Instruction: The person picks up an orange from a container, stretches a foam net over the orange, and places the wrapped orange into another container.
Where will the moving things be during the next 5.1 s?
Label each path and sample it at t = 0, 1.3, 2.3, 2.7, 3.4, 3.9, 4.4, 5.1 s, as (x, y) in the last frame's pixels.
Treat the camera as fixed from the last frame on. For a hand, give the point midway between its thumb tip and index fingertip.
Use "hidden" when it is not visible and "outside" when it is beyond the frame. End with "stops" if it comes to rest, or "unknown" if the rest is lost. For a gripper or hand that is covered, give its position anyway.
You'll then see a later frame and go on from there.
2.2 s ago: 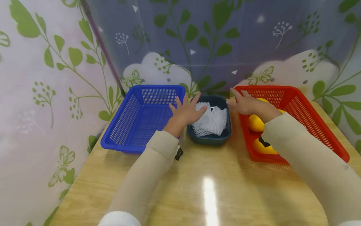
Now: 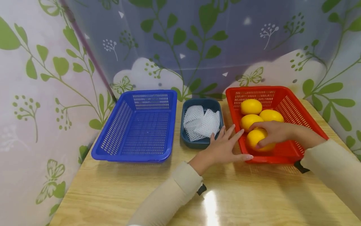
yellow orange: (259, 139) (218, 137) (204, 140) (208, 146) (206, 158) (206, 162) stops
right hand: (248, 138) (213, 139) (208, 131) (208, 138) (204, 155) (203, 160) (205, 155) (198, 116)

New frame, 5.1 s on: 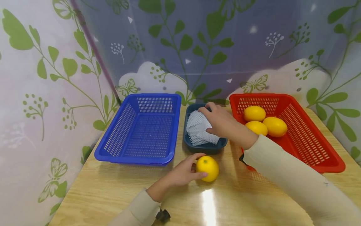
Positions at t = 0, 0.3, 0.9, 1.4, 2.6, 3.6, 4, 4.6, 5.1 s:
white foam net sleeve: (196, 120) (196, 120) (196, 120) (196, 120) (202, 116) (205, 133) (204, 140) (206, 154) (208, 163)
left hand: (204, 160) (206, 161) (206, 161) (206, 161) (206, 161) (191, 134) (191, 135) (195, 138) (198, 142)
right hand: (201, 120) (198, 122) (197, 124) (195, 124) (208, 111) (222, 133) (217, 143) (220, 129) (206, 139)

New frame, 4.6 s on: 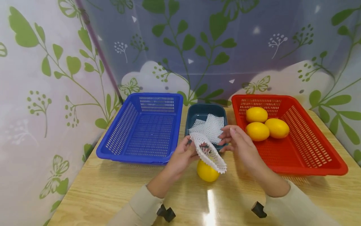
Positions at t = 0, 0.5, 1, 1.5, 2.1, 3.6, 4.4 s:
white foam net sleeve: (208, 153) (209, 163) (205, 164) (214, 155) (210, 160) (207, 167) (208, 163)
left hand: (197, 138) (200, 142) (201, 149) (199, 146) (200, 155) (195, 161) (199, 156)
right hand: (222, 129) (208, 138) (210, 144) (214, 144) (219, 152) (219, 160) (215, 154)

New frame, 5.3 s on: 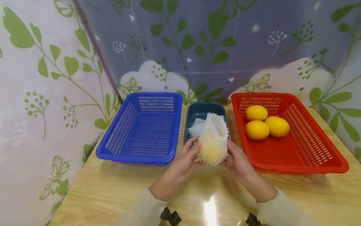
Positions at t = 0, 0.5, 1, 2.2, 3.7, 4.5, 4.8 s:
white foam net sleeve: (213, 146) (209, 147) (210, 147) (210, 149) (209, 152) (210, 156) (210, 155)
left hand: (201, 138) (198, 138) (198, 140) (198, 140) (197, 142) (198, 145) (198, 145)
right hand: (220, 137) (217, 139) stops

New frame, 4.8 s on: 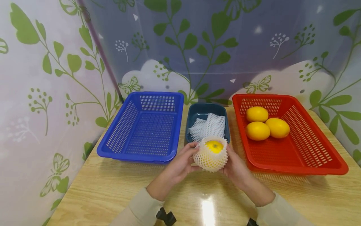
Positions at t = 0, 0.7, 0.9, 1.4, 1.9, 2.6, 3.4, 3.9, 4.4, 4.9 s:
left hand: (199, 145) (199, 145) (199, 145) (200, 145) (200, 141) (207, 148) (204, 148) (203, 150) (201, 148) (204, 150)
right hand: (219, 141) (219, 143) (219, 143) (221, 140) (222, 139) (217, 141) (216, 145) (212, 149) stops

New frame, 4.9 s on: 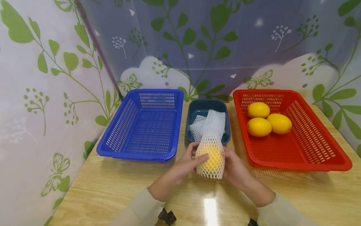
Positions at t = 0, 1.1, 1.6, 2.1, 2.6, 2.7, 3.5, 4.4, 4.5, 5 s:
yellow orange: (210, 159) (211, 159) (207, 158) (207, 157) (187, 139) (178, 132) (144, 99) (142, 111) stops
white foam net sleeve: (210, 157) (211, 157) (207, 157) (207, 155) (187, 136) (178, 129) (144, 97) (143, 110) (143, 110) (144, 112)
left hand: (204, 147) (203, 149) (205, 150) (204, 148) (184, 130) (176, 123) (146, 96) (142, 106) (143, 107) (144, 109)
right hand: (215, 147) (216, 147) (211, 149) (212, 145) (205, 132) (199, 130) (162, 142) (160, 146) stops

